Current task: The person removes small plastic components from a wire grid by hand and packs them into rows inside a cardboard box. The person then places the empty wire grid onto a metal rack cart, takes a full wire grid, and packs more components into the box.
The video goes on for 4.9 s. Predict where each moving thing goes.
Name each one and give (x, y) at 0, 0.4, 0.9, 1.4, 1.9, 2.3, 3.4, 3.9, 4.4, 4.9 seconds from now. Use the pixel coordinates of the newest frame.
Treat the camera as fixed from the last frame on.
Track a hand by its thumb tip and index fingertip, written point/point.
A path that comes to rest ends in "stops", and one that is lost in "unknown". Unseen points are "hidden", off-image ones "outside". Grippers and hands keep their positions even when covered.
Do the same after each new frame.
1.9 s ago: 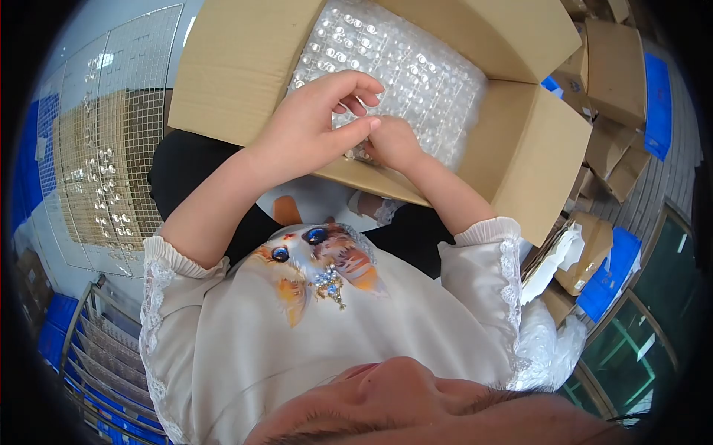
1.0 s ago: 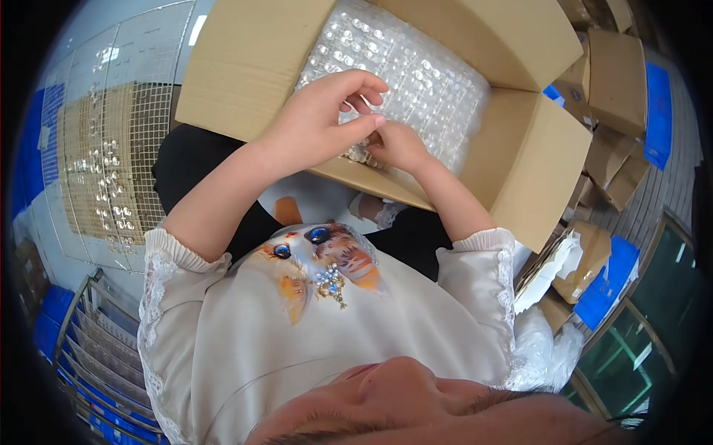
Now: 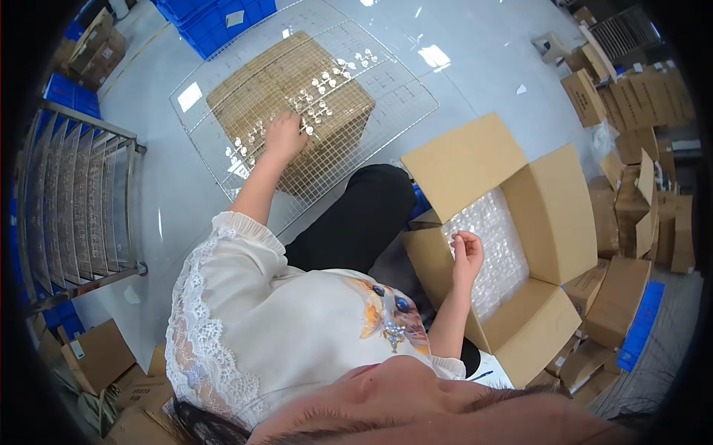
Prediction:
small shiny plastic component: (303, 127) (315, 136) (414, 221) (434, 239) (479, 253) (499, 275) (474, 283) (472, 280) (467, 279) (464, 279)
small shiny plastic component: (319, 111) (319, 111) (319, 111) (321, 103) (451, 223) (478, 254) (467, 285) (466, 282) (460, 280) (458, 280)
left hand: (301, 134)/(296, 127) (328, 139)/(331, 131) (377, 157)/(376, 138) (317, 111)/(316, 107) (442, 222)/(452, 215) (471, 251)/(479, 246) (496, 253)/(504, 247) (491, 255)/(501, 249) unknown
right hand: (457, 239)/(458, 233) (440, 228)/(442, 221) (426, 225)/(431, 220) (442, 246)/(448, 241) (464, 249)/(466, 247) (485, 266)/(487, 263) (469, 285)/(472, 283) (467, 284)/(471, 281) (462, 285)/(467, 284) (462, 287)/(464, 282)

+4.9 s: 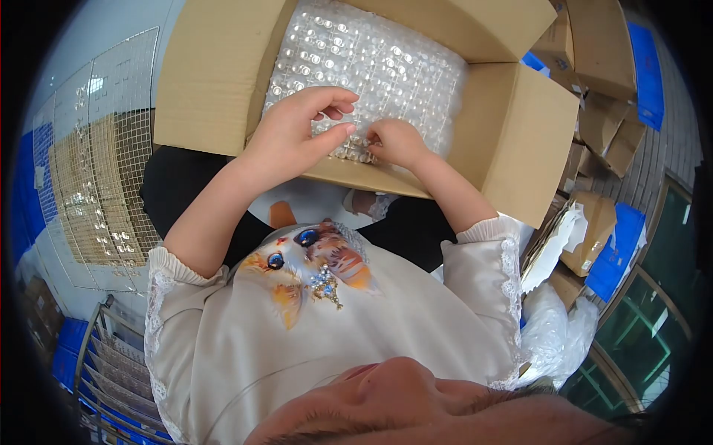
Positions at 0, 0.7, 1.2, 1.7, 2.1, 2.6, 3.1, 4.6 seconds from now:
small shiny plastic component: (98, 219) (98, 219) (120, 250) (175, 266) (186, 264) (205, 262) (256, 249) (395, 144)
small shiny plastic component: (121, 243) (121, 243) (121, 243) (121, 243) (130, 252) (149, 234) (251, 210) (394, 145)
left hand: (342, 130)/(350, 103) (154, 215)/(139, 195) (121, 255)/(115, 256) (147, 282)/(138, 273) (132, 272)/(128, 271) (136, 271)/(136, 264) (236, 258)/(244, 248) (345, 133)/(354, 107)
right hand: (376, 150)/(377, 141) (337, 139)/(331, 129) (196, 244)/(189, 239) (174, 280)/(165, 274) unknown

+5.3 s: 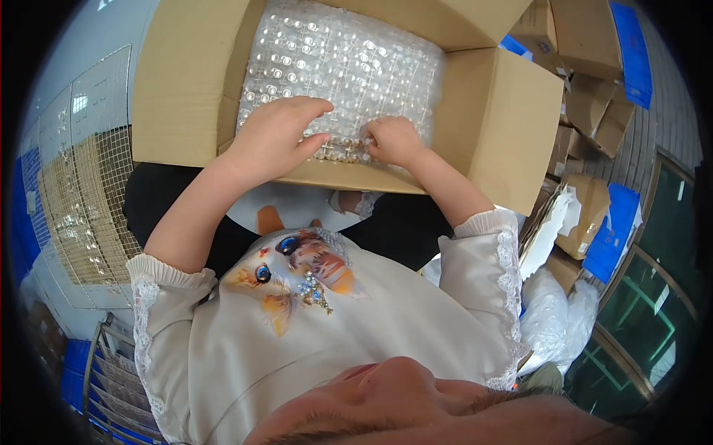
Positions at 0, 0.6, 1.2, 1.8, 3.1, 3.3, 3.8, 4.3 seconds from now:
small shiny plastic component: (363, 145) (358, 145) (358, 146) (343, 147) hidden hidden hidden hidden
small shiny plastic component: (363, 145) (358, 145) (357, 146) (340, 149) hidden hidden hidden hidden
small shiny plastic component: hidden hidden hidden hidden (114, 293) (110, 292) (112, 289) (140, 348)
left hand: (316, 136)/(322, 110) (316, 138)/(321, 113) (315, 138)/(321, 114) (315, 142)/(321, 116) (113, 284)/(111, 283) (107, 285)/(104, 285) (120, 284)/(115, 281) (126, 292)/(124, 283)
right hand: (375, 144)/(378, 137) (371, 148)/(374, 139) (367, 152)/(367, 136) (354, 156)/(350, 138) (172, 275)/(166, 274) (162, 298)/(155, 298) (160, 285)/(152, 284) (155, 307)/(142, 309)

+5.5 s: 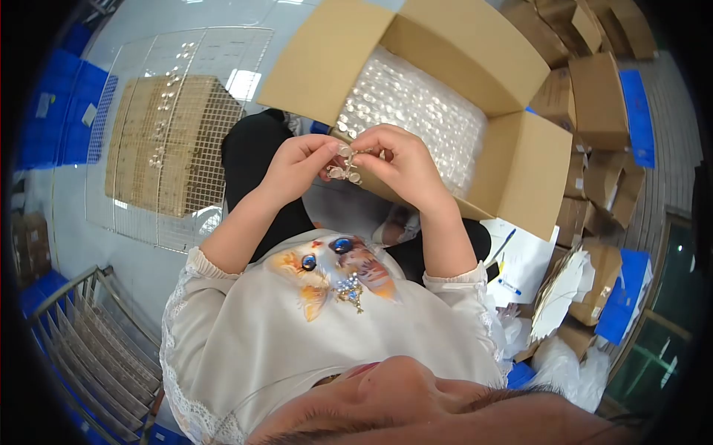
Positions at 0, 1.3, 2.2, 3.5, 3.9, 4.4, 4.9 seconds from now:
small shiny plastic component: (351, 165) (442, 131) (443, 185) (439, 173) (415, 163) (415, 168) (404, 158)
small shiny plastic component: (339, 165) (436, 130) (442, 186) (438, 174) (414, 165) (414, 170) (402, 160)
left hand: (333, 148)/(344, 152) (432, 138)/(436, 128) (422, 138)/(426, 128) (419, 107)/(424, 98) (408, 80)/(412, 70) (413, 92)/(420, 81) (412, 96)/(421, 85)
right hand: (362, 161)/(359, 152) (451, 133)/(449, 125) (449, 186)/(447, 182) (446, 173)/(441, 169) (419, 163)/(417, 161) (421, 167)/(418, 165) (415, 162)/(410, 159)

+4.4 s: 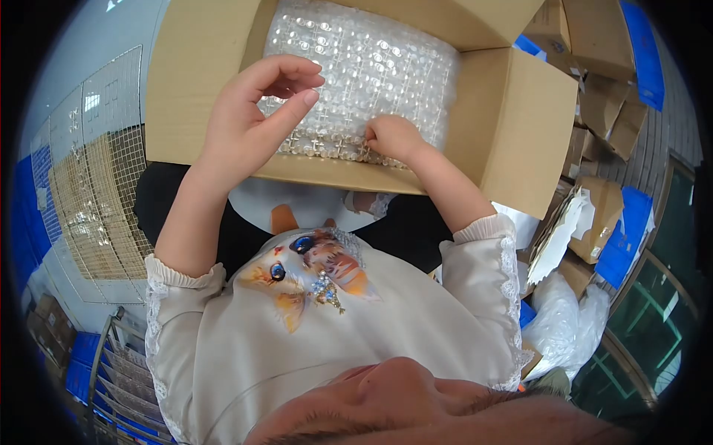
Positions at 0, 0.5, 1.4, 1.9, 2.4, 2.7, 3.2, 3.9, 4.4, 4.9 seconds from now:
small shiny plastic component: (367, 146) (348, 139) hidden hidden hidden hidden hidden hidden hidden hidden
small shiny plastic component: (367, 146) (348, 139) hidden hidden hidden hidden hidden hidden hidden hidden
small shiny plastic component: hidden hidden (90, 246) (96, 256) (183, 244) (221, 227) (203, 251) (302, 193) (442, 142) (428, 160)
small shiny plastic component: hidden hidden (85, 223) (85, 223) (85, 223) (87, 209) (89, 224) (285, 193) (443, 142) (428, 160)
left hand: (308, 99)/(317, 73) (309, 106)/(321, 80) (97, 235)/(91, 236) (101, 248)/(99, 248) (91, 217)/(87, 213) (90, 208)/(89, 210) (80, 224)/(89, 217) (268, 182)/(281, 175) (355, 128)/(361, 123) (351, 128)/(356, 121)
right hand: (374, 143)/(371, 140) (364, 142)/(357, 137) (266, 165)/(258, 156) (214, 200)/(202, 183) (187, 240)/(176, 229) (231, 225)/(223, 214) (215, 247)/(211, 242) (319, 191)/(316, 182) (445, 145)/(439, 138) (437, 152)/(432, 153)

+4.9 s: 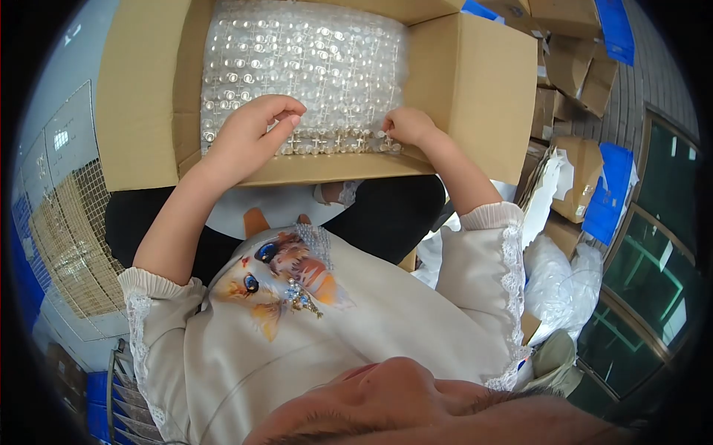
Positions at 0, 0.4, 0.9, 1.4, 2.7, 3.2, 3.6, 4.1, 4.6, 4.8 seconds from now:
small shiny plastic component: (387, 140) (385, 138) (386, 139) (385, 139) (337, 135) (318, 135) (292, 137) (279, 139) hidden hidden
small shiny plastic component: (387, 140) (385, 138) (386, 139) (385, 139) (336, 135) (317, 135) (292, 137) (278, 139) hidden hidden
left hand: (289, 122)/(295, 114) (291, 127)/(295, 118) (290, 132)/(294, 121) (290, 133)/(295, 121) (243, 104)/(248, 81) (229, 105)/(231, 78) (222, 110)/(223, 82) (201, 113)/(207, 79) stops
right hand: (394, 131)/(390, 133) (395, 133)/(393, 133) (395, 139)/(392, 135) (394, 137)/(390, 132) (345, 137)/(342, 129) (326, 137)/(322, 128) (305, 137)/(298, 128) (289, 137)/(278, 128) (262, 138)/(252, 131) (260, 137)/(251, 131)

